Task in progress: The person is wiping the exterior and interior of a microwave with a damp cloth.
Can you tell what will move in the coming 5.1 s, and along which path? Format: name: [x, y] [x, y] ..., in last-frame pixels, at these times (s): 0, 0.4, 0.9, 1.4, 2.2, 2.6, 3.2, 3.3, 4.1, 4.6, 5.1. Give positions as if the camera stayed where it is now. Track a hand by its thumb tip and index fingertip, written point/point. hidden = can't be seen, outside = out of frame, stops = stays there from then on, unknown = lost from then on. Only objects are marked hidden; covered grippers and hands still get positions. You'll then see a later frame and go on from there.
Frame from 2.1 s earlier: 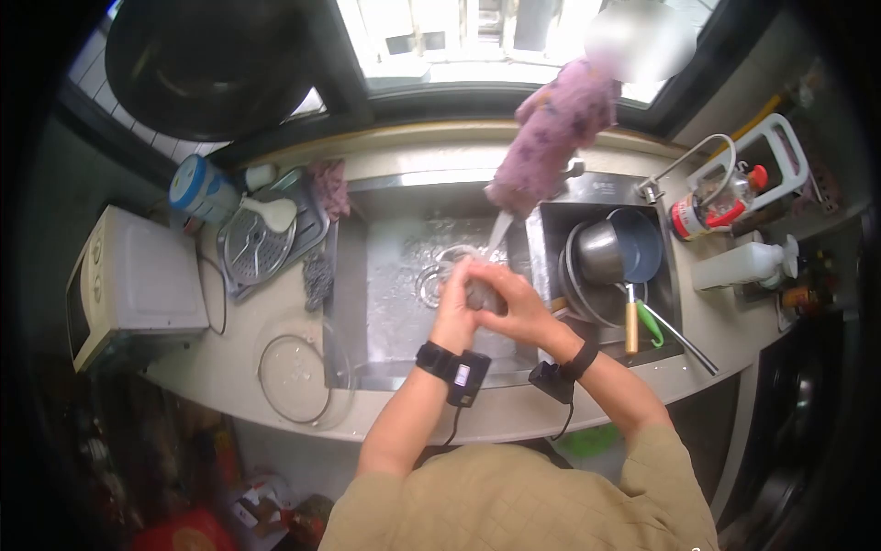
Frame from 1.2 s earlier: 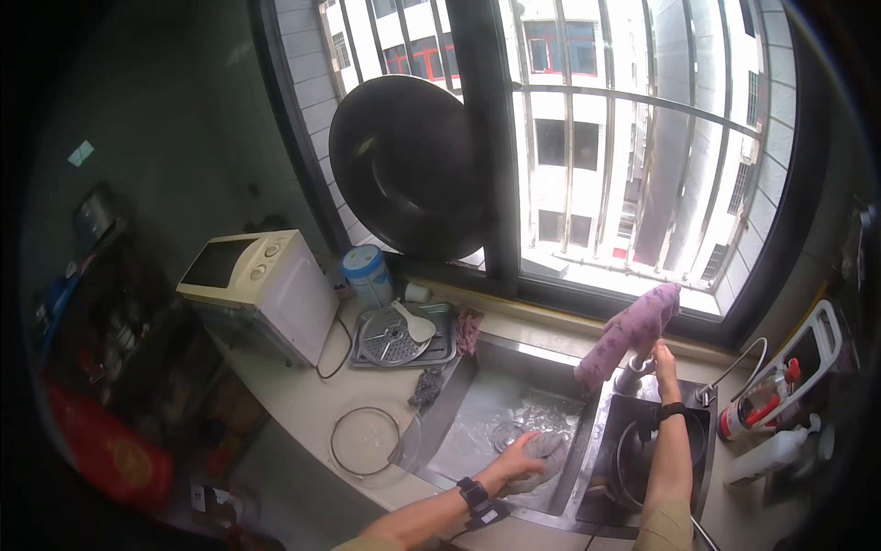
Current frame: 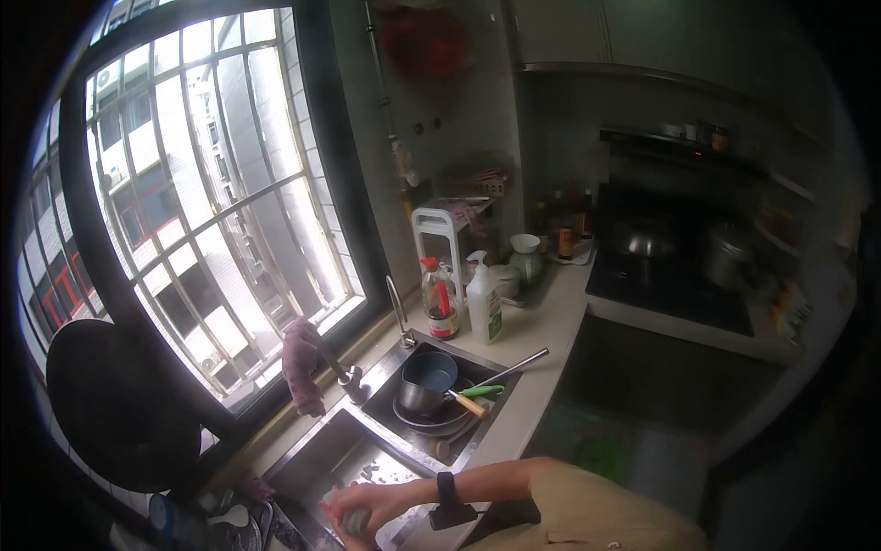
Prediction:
grey cleaning cloth: [357, 521] [331, 511] [354, 507] [343, 483] [381, 478] [392, 488] [387, 475] [376, 490] hidden hidden outside
left hand: [318, 504]/[334, 486] [311, 501]/[314, 489] [336, 502]/[353, 488] [331, 481]/[321, 483] [393, 477]/[393, 477] [426, 490]/[420, 489] [380, 487]/[374, 484] [353, 491]/[351, 491] unknown
right hand: [366, 523]/[342, 509] [359, 480]/[350, 481] [383, 509]/[365, 504] [351, 461]/[342, 468] [374, 487]/[373, 488] [370, 497]/[384, 494] [374, 473]/[377, 474] [380, 486]/[376, 483] unknown

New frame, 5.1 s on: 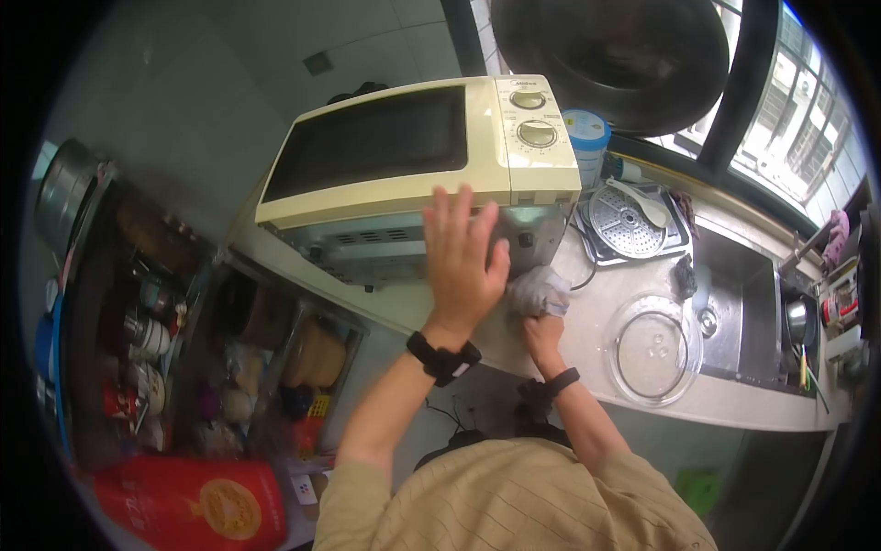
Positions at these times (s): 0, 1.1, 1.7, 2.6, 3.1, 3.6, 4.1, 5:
grey cleaning cloth: [538, 293] [552, 267] [551, 270] [402, 289] [406, 268] [414, 261] [414, 288] [364, 293]
left hand: [499, 246]/[493, 211] [451, 223]/[449, 182] [476, 252]/[471, 211] [309, 286]/[305, 276] [384, 254]/[378, 234] [390, 246]/[385, 232] [363, 291]/[361, 289] [340, 275]/[329, 263]
right hand: [530, 309]/[539, 284] [525, 273]/[529, 258] [519, 283]/[528, 269] [478, 297]/[477, 279] [422, 260]/[408, 236] [440, 258]/[421, 234] [451, 281]/[437, 261] [406, 301]/[394, 290]

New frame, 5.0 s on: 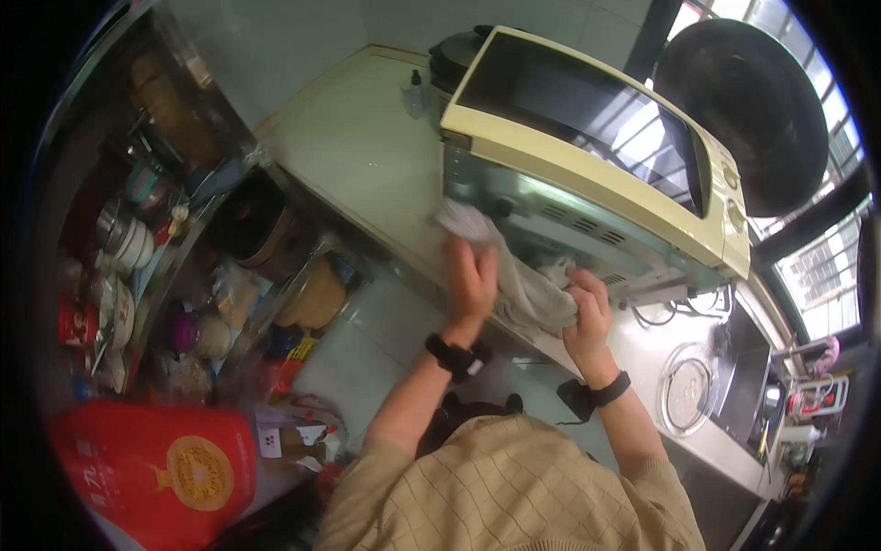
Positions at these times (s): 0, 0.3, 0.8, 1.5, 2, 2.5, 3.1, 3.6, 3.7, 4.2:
grey cleaning cloth: [520, 278] [536, 281] [617, 289] [503, 289] [582, 313] [636, 311] [650, 301] [648, 307] [648, 319] [687, 312]
left hand: [493, 247]/[478, 225] [522, 283]/[512, 269] [595, 309]/[602, 282] [476, 274]/[465, 264] [595, 331]/[592, 298] [615, 323]/[619, 306] [637, 315]/[651, 303] [640, 305]/[651, 289] [637, 309]/[648, 292] [679, 286]/[699, 269]
right hand: [564, 302]/[564, 289] [567, 315]/[563, 307] [623, 308]/[636, 287] [539, 306]/[543, 285] [630, 321]/[628, 313] [665, 309]/[663, 304] [667, 300]/[664, 299] [662, 303]/[660, 308] [667, 308]/[665, 314] [697, 296]/[699, 299]

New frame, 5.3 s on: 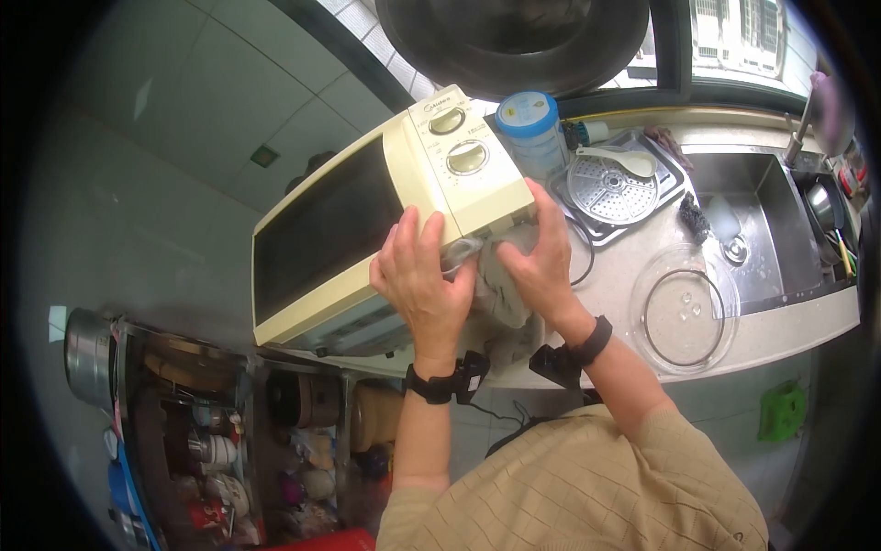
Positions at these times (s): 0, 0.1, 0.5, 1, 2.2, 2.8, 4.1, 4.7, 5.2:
grey cleaning cloth: [498, 287] [502, 281] [499, 276] [500, 281] [406, 342] [308, 363] [294, 323] [336, 228] [285, 321]
left hand: [464, 252]/[439, 213] [462, 255]/[441, 214] [463, 246]/[439, 212] [463, 239]/[441, 210] [330, 318]/[279, 304] [286, 340]/[258, 332] [268, 332]/[256, 319] [280, 330]/[262, 308] [296, 325]/[265, 311]
right hand: [516, 235]/[532, 175] [524, 232]/[534, 176] [502, 223]/[528, 174] [505, 220]/[527, 174] [443, 253]/[430, 229] [302, 333]/[285, 313] [291, 285]/[285, 258] [312, 227]/[312, 198] [289, 320]/[275, 303]

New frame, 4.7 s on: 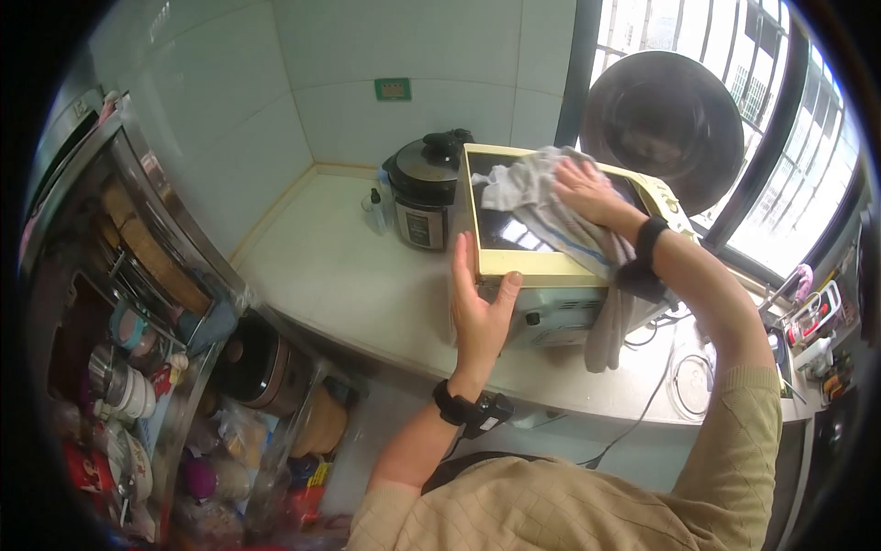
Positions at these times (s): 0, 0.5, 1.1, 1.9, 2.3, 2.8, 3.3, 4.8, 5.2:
grey cleaning cloth: [557, 214] [517, 266] [477, 339] [647, 190] [640, 221] [435, 170] [436, 318] [437, 318] [422, 355]
left hand: [522, 273]/[463, 235] [507, 279]/[458, 240] [446, 329]/[437, 291] [614, 182]/[617, 171] [634, 241]/[645, 231] [408, 173]/[409, 154] [455, 316]/[456, 300] [441, 333]/[441, 318] [449, 367]/[448, 355]
right hand: [541, 197]/[535, 172] [549, 269]/[536, 242] [511, 274]/[514, 246] [662, 245]/[667, 221] [663, 241]/[666, 220] [647, 237]/[659, 218] [489, 261]/[489, 225] [478, 262]/[477, 228] [595, 382]/[597, 374]

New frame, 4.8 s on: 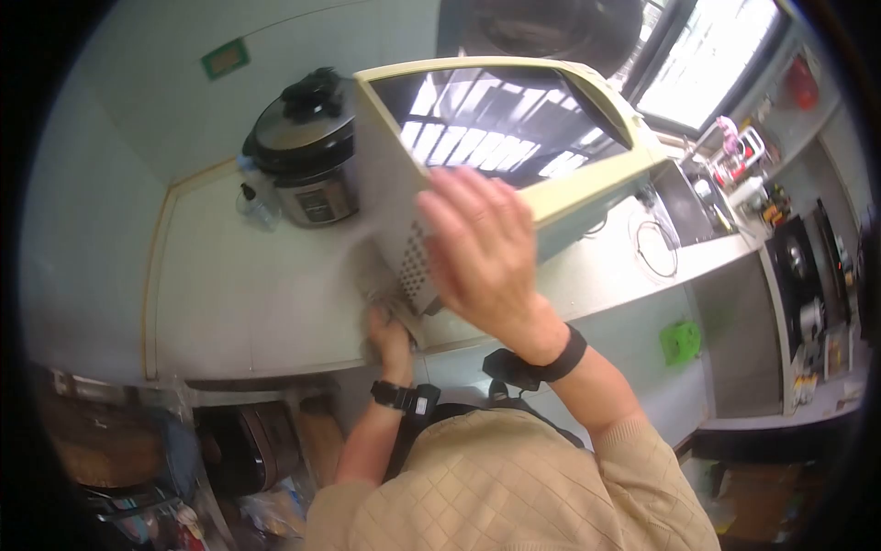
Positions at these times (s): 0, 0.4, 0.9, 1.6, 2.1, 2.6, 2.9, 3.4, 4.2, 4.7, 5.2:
grey cleaning cloth: [385, 296] [393, 344] [614, 270] [647, 232] [670, 240] [670, 240] [670, 240] [670, 240] [670, 240] [670, 240] [648, 233]
cream and white microwave: [496, 168] [496, 168] [496, 168] [466, 168] [479, 167] [500, 191] [525, 202] [552, 253] [513, 234] [529, 219] [639, 207]
left hand: [397, 308]/[388, 291] [425, 339]/[417, 327] [616, 264]/[612, 251] [487, 195]/[448, 157] [406, 165]/[369, 166] [410, 270]/[358, 255] [435, 311]/[389, 284] [379, 375]/[379, 351] [335, 363]/[341, 342] [341, 353]/[332, 323] [665, 349]/[677, 332]
right hand: [451, 240]/[438, 197] [590, 296]/[590, 287] [617, 292]/[628, 263] [622, 235]/[627, 217] [634, 111]/[619, 103] [656, 158]/[645, 135] [669, 191]/[668, 161] [651, 307]/[661, 267] [580, 351]/[590, 325] [590, 337]/[606, 291] [628, 265]/[624, 253]

